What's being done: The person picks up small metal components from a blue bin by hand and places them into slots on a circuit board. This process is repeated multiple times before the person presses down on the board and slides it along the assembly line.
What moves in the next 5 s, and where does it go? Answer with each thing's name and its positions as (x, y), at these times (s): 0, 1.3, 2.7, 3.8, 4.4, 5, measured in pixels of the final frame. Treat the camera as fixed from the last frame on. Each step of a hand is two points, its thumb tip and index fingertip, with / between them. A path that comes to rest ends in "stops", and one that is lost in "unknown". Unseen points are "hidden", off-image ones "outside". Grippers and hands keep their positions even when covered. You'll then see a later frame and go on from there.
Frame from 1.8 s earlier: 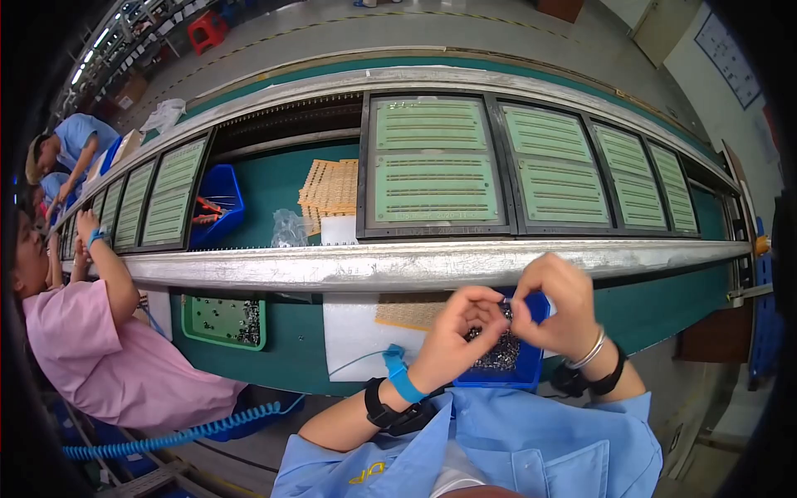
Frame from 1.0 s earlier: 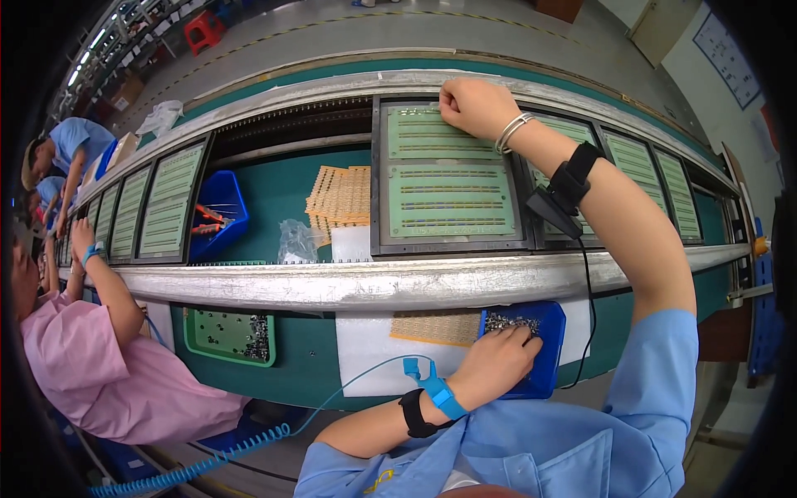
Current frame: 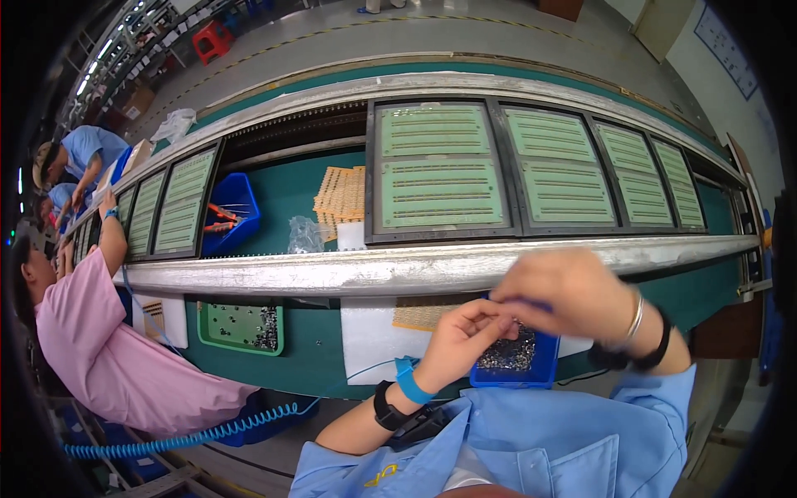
small metal component: hidden hidden hidden (519, 320) (521, 323) (526, 186)
left hand: (504, 323)/(513, 314) (529, 333)/(536, 321) (526, 342)/(539, 331) (515, 329)/(521, 324) (513, 331)/(518, 327) (508, 333)/(511, 325)
right hand: (512, 308)/(508, 297) (468, 124)/(473, 124) (484, 177)/(478, 143) (535, 331)/(535, 317) (533, 328)/(535, 319) (552, 260)/(557, 250)

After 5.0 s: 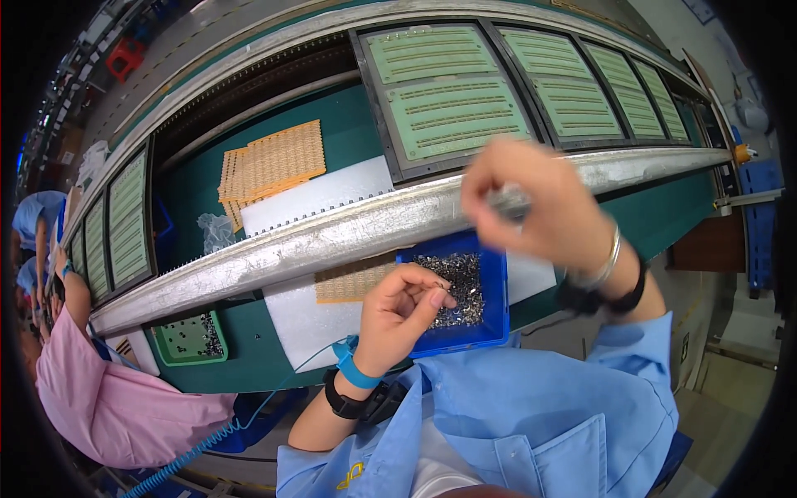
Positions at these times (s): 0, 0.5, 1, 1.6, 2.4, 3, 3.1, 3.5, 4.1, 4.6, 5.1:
small metal component: (432, 116) (417, 33) (416, 36) hidden hidden hidden hidden hidden hidden hidden hidden
small metal component: hidden hidden (458, 294) (437, 283) (424, 34) (408, 37) (409, 36) hidden hidden hidden hidden
left hand: (438, 295)/(439, 285) (443, 305)/(444, 303) (449, 300)/(454, 296) (446, 288)/(447, 277) (435, 294)/(442, 284) (445, 300)/(450, 289) (445, 300)/(449, 288) (431, 293)/(430, 279) (427, 286)/(425, 274) (423, 280)/(416, 264) (452, 305)/(452, 294)
right hand: (472, 201)/(475, 188) (422, 36)/(428, 34) (425, 31)/(431, 29) (444, 283)/(435, 278) (431, 36)/(435, 32) (417, 34)/(424, 32) (417, 35)/(425, 31) (438, 265)/(437, 255) (454, 283)/(458, 268) (443, 271)/(450, 260) (423, 41)/(427, 40)

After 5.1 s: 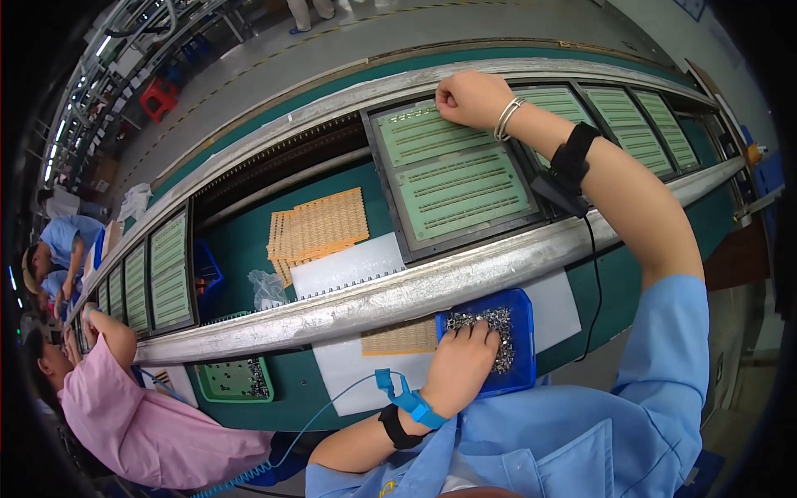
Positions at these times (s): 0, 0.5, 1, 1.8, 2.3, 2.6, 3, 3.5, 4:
left hand: (485, 352)/(485, 343) (502, 352)/(503, 342) (502, 341)/(494, 335) (485, 329)/(483, 314) (484, 326)/(487, 314) (481, 323)/(485, 314) (484, 319)/(491, 309) (493, 327)/(497, 312) (486, 334)/(486, 322)
right hand: (447, 107)/(450, 105) (441, 100)/(449, 97) (487, 262)/(484, 259) (505, 315)/(505, 309) (503, 311)/(508, 306) (503, 306)/(506, 302) (502, 311)/(502, 308) (508, 312)/(511, 306) (496, 320)/(493, 309)

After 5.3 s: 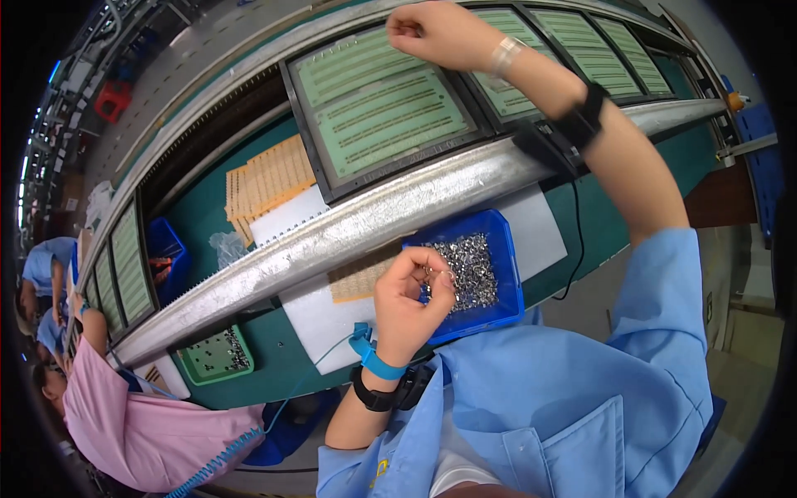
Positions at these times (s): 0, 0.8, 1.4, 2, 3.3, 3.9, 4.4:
left hand: (448, 275)/(443, 268) (447, 281)/(443, 269) (420, 259)/(432, 245) (423, 259)/(418, 249) (459, 272)/(465, 254) (428, 264)/(431, 246) (412, 258)/(420, 240)
right hand: (394, 43)/(397, 40) (359, 39)/(366, 36) (440, 263)/(431, 249) (442, 251)/(440, 246) (361, 40)/(364, 34) (437, 257)/(429, 244) (440, 247)/(434, 238)

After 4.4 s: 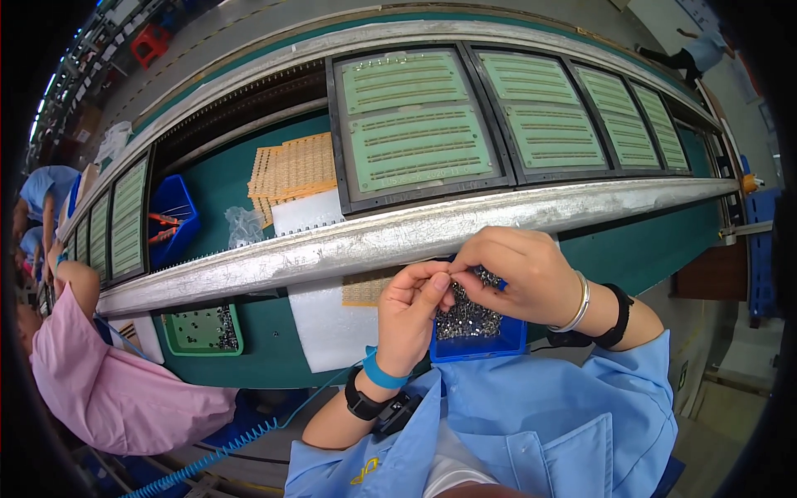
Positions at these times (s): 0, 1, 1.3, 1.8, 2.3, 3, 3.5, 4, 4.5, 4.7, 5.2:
small metal component: (448, 273) (424, 59) hidden hidden hidden hidden hidden hidden hidden hidden hidden
small metal component: hidden hidden hidden hidden hidden (482, 294) (477, 286) (422, 56) (410, 53) hidden hidden
left hand: (437, 280)/(447, 265) (465, 296)/(481, 278) (487, 316)/(495, 302) (484, 305)/(480, 302) (480, 285)/(472, 269) (460, 318)/(466, 305) (397, 340)/(400, 334) (386, 331)/(389, 324) (386, 330)/(388, 318) (385, 327)/(387, 315) (370, 325)/(351, 302)
right hand: (468, 276)/(467, 267) (429, 56)/(430, 56) (440, 59)/(439, 44) (538, 258)/(539, 251) (489, 290)/(490, 278) (493, 298)/(491, 290) (490, 291)/(487, 283) (423, 55)/(427, 51) (417, 53)/(422, 50) (434, 62)/(435, 55) (479, 68)/(446, 17)

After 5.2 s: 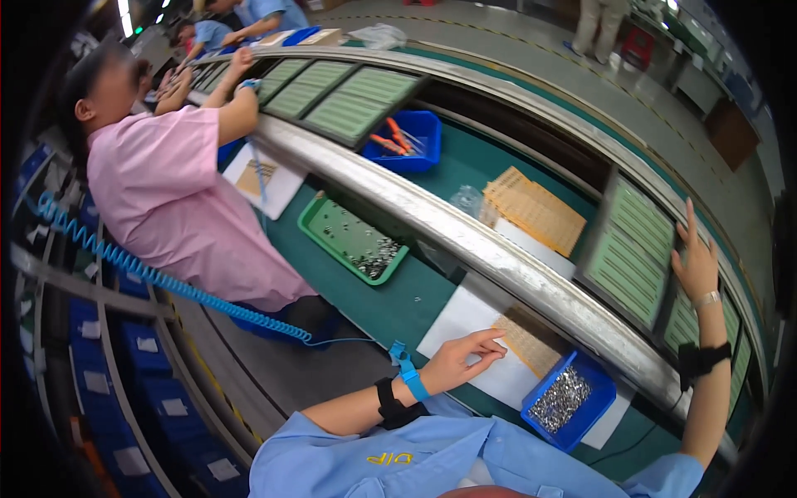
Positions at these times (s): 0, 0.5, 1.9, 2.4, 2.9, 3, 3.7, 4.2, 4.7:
left hand: (497, 357)/(506, 331) (535, 368)/(549, 339) (559, 410)/(570, 404) (581, 413)/(588, 406) (590, 418)/(592, 412) (587, 416)/(589, 410) (583, 400)/(591, 389) (593, 396)/(603, 390) (596, 397)/(605, 392)
right hand: (681, 254)/(693, 205) (703, 309)/(709, 278) (690, 255)/(692, 257) (689, 249)/(692, 250) (690, 251)/(697, 252) (693, 256)/(698, 255) (592, 404)/(601, 397) (602, 399)/(607, 397) (619, 394)/(625, 393)

